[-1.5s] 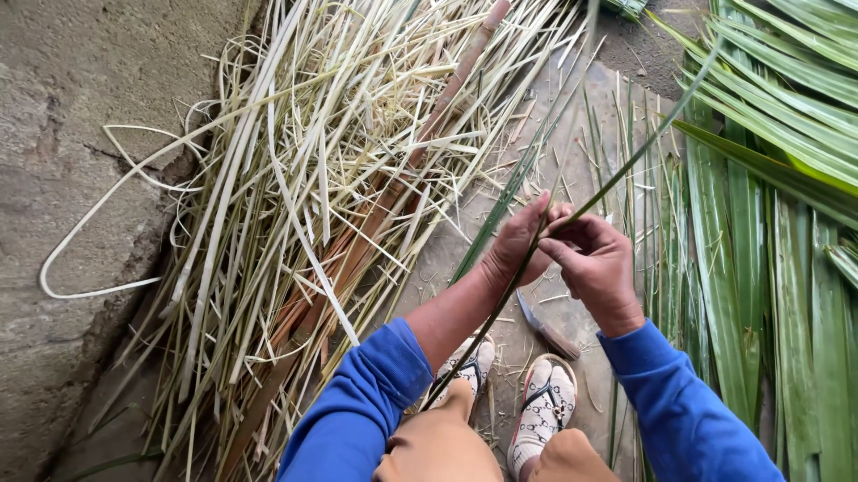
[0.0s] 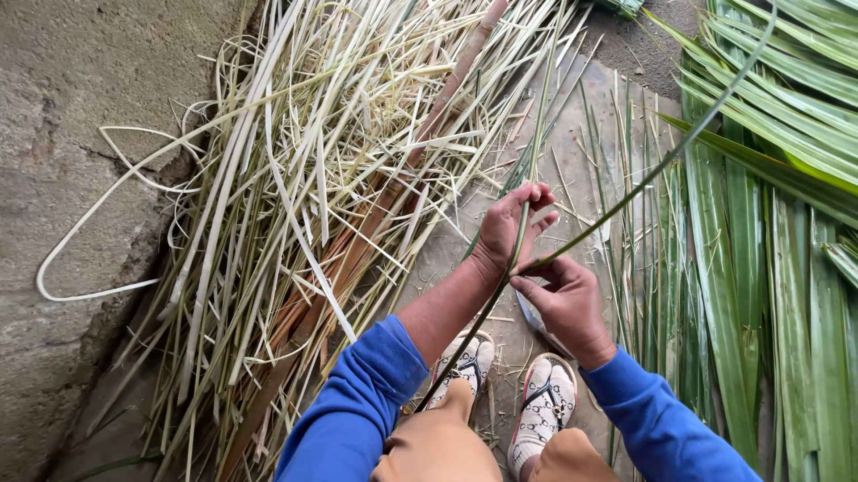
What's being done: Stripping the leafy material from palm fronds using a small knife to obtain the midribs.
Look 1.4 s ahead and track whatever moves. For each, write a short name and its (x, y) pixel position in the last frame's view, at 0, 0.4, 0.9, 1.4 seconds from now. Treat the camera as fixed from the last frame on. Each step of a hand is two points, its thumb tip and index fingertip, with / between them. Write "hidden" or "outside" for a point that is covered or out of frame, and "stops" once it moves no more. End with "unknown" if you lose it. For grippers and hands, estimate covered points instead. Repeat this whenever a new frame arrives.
long green split palm midrib: (512, 272) (536, 243) (520, 270) (538, 247)
left hand: (525, 182)/(530, 197) (542, 193)/(555, 218) (525, 184)/(532, 203) (545, 209)/(551, 229)
right hand: (509, 280)/(524, 267) (543, 249)/(553, 239) (517, 275)/(533, 261) (537, 259)/(550, 248)

